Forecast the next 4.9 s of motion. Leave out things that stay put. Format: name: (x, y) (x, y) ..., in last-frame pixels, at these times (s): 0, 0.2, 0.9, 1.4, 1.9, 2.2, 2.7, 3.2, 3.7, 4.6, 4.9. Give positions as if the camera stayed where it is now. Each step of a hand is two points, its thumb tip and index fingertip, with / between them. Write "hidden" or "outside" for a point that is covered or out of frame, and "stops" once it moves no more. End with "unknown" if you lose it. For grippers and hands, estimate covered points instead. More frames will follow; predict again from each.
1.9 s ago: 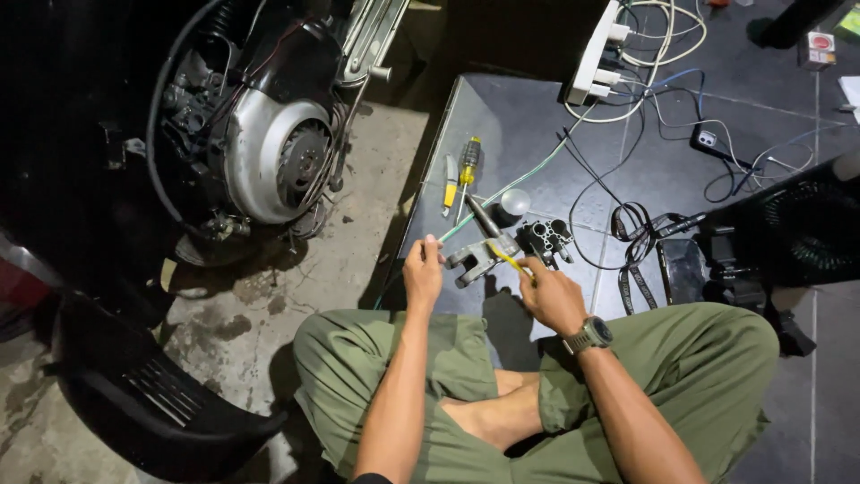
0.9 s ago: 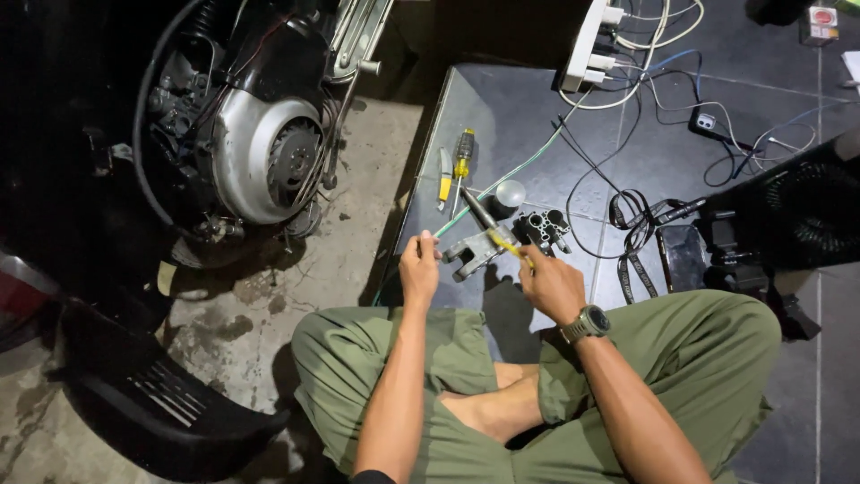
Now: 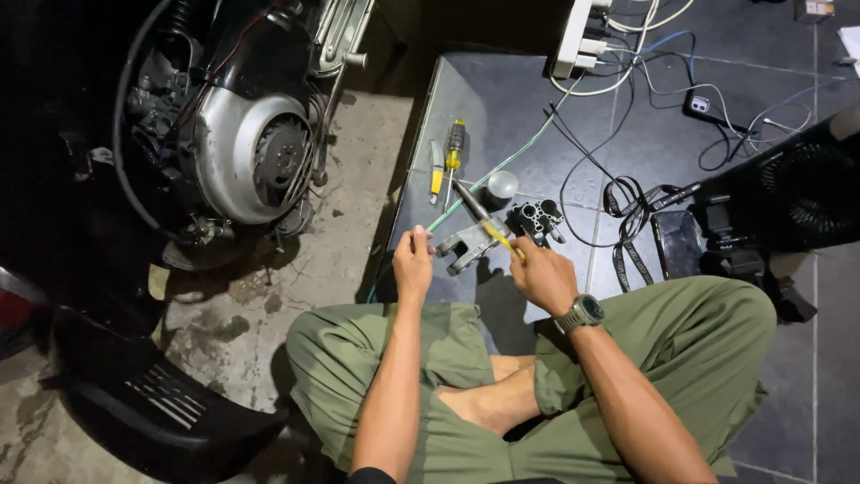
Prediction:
left hand: (419, 230)/(430, 240) (420, 229)/(431, 241) (418, 230)/(429, 242) (418, 230)/(430, 241) (420, 229)/(431, 241) (419, 229)/(430, 241) (419, 229)/(429, 240) (408, 228)/(423, 259) (414, 230)/(424, 251) (424, 233)/(425, 241) (424, 234)/(422, 236)

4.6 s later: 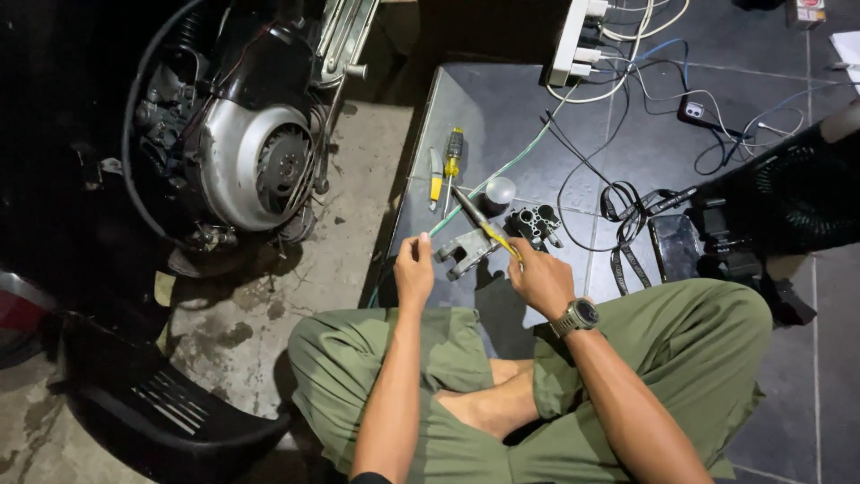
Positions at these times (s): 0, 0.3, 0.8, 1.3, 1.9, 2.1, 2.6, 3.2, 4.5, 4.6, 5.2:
left hand: (426, 236)/(427, 244) (426, 237)/(424, 239) (412, 233)/(429, 254) (429, 237)/(426, 241) (441, 240)/(433, 241) (445, 242)/(436, 241) (444, 243)/(436, 242) (450, 244)/(435, 240) (459, 282)/(438, 237) stops

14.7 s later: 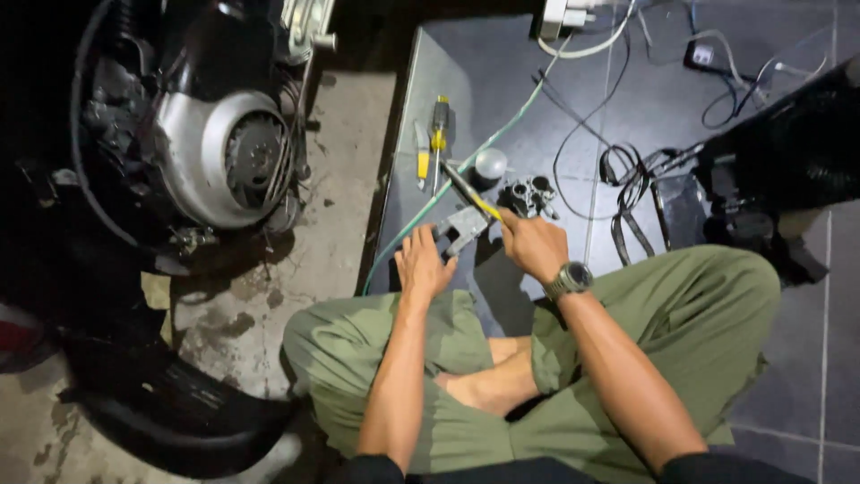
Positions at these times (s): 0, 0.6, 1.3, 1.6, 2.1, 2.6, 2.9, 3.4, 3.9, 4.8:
yellow-handled wire brush: (497, 216) (500, 215) (501, 211) (501, 212) (500, 208) (500, 213) (498, 212) (494, 212) (502, 228) (518, 212)
right hand: (507, 228)/(500, 218) (511, 232)/(505, 216) (516, 226)/(508, 214) (516, 227)/(507, 216) (518, 225)/(507, 214) (516, 233)/(506, 220) (519, 233)/(505, 216) (514, 231)/(499, 216) (514, 248)/(507, 231) (529, 231)/(525, 221)

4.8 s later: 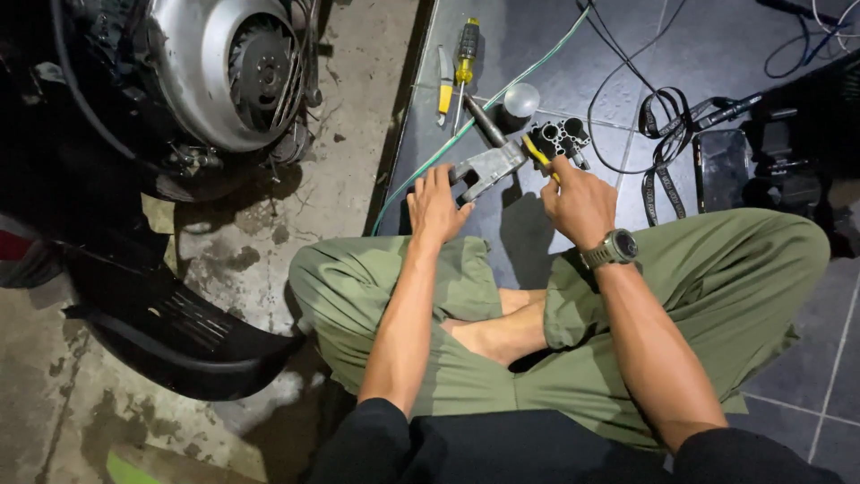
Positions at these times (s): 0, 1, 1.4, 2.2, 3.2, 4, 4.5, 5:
yellow-handled wire brush: (546, 163) (528, 169) (543, 162) (515, 171) (534, 165) (523, 164) (501, 180) (527, 172)
right hand: (555, 184)/(552, 174) (538, 188)/(535, 177) (549, 180)/(545, 169) (527, 190)/(521, 174) (554, 177)/(547, 168) (547, 177)/(542, 172) (532, 188)/(523, 183) (550, 183)/(545, 179)

